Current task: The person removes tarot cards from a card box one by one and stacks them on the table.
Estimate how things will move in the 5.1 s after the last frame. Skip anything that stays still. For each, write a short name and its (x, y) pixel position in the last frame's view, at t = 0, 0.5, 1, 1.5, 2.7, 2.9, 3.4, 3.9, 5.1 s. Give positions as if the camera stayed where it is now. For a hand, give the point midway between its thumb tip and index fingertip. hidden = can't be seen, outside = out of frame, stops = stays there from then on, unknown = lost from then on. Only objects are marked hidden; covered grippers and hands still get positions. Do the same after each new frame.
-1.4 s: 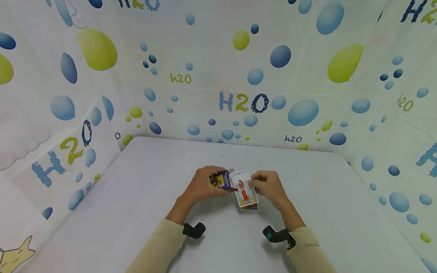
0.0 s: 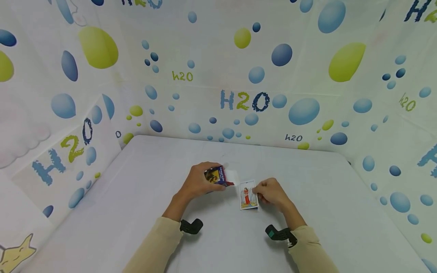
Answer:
purple tarot card box: (215, 175) (216, 176) (216, 176) (218, 176) (233, 186) (234, 186) (231, 185) (230, 184) (221, 178)
left hand: (219, 177) (219, 176) (219, 176) (221, 178) (235, 188) (235, 189) (234, 188) (233, 186) (225, 179)
right hand: (249, 192) (250, 195) (251, 195) (252, 187) (237, 183) (238, 184) (236, 182) (236, 180) (241, 176)

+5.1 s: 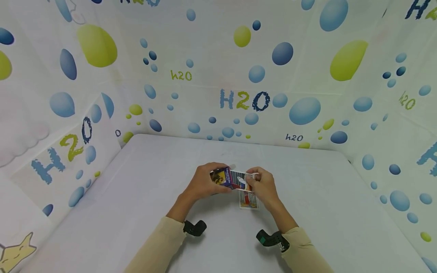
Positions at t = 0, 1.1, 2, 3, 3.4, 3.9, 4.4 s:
dark striped tarot card with white figure: (240, 180) (241, 181) (245, 188) (249, 182) (251, 183) (249, 191) (249, 194)
right hand: (241, 175) (240, 177) (240, 177) (248, 177) (251, 180) (249, 188) (249, 193)

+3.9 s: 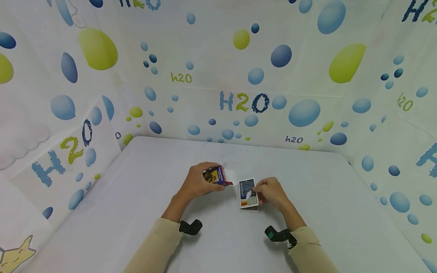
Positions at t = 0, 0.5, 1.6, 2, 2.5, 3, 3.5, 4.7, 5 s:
purple tarot card box: (214, 175) (215, 175) (217, 177) (224, 181) (229, 185) (233, 188) (230, 186) (226, 183) (225, 182)
dark striped tarot card with white figure: (249, 193) (249, 196) (249, 197) (249, 203) stops
left hand: (217, 176) (218, 176) (220, 178) (227, 183) (232, 186) (235, 190) (233, 189) (229, 186) (228, 184)
right hand: (249, 189) (249, 195) (250, 191) (249, 180) (240, 183) (239, 188) (237, 185) (239, 182) (240, 181)

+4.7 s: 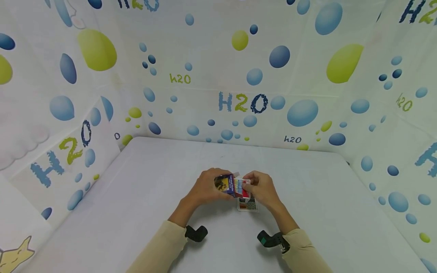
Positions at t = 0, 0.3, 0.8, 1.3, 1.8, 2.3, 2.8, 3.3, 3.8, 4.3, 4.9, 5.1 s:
purple tarot card box: (225, 184) (223, 182) (220, 180) (218, 178) (218, 178) (225, 185) (228, 187) (226, 185) (221, 182) (216, 178) stops
black, blue and red tarot card: (241, 187) (241, 187) (241, 186) (239, 181) (239, 181) (245, 190) (246, 193) (247, 192) (249, 188) (251, 186) (247, 193) (246, 194)
left hand: (228, 186) (227, 184) (224, 182) (222, 179) (222, 178) (228, 185) (230, 189) (229, 187) (224, 183) (219, 179) stops
right hand: (237, 182) (239, 181) (242, 181) (243, 180) (243, 179) (241, 180) (239, 182) (241, 181) (247, 178) (249, 179) (246, 186) (246, 188)

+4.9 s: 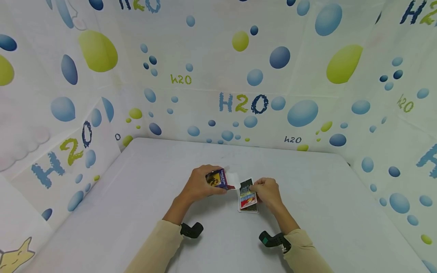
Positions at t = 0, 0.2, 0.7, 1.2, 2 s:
right hand: (246, 187) (246, 189) (247, 194) stops

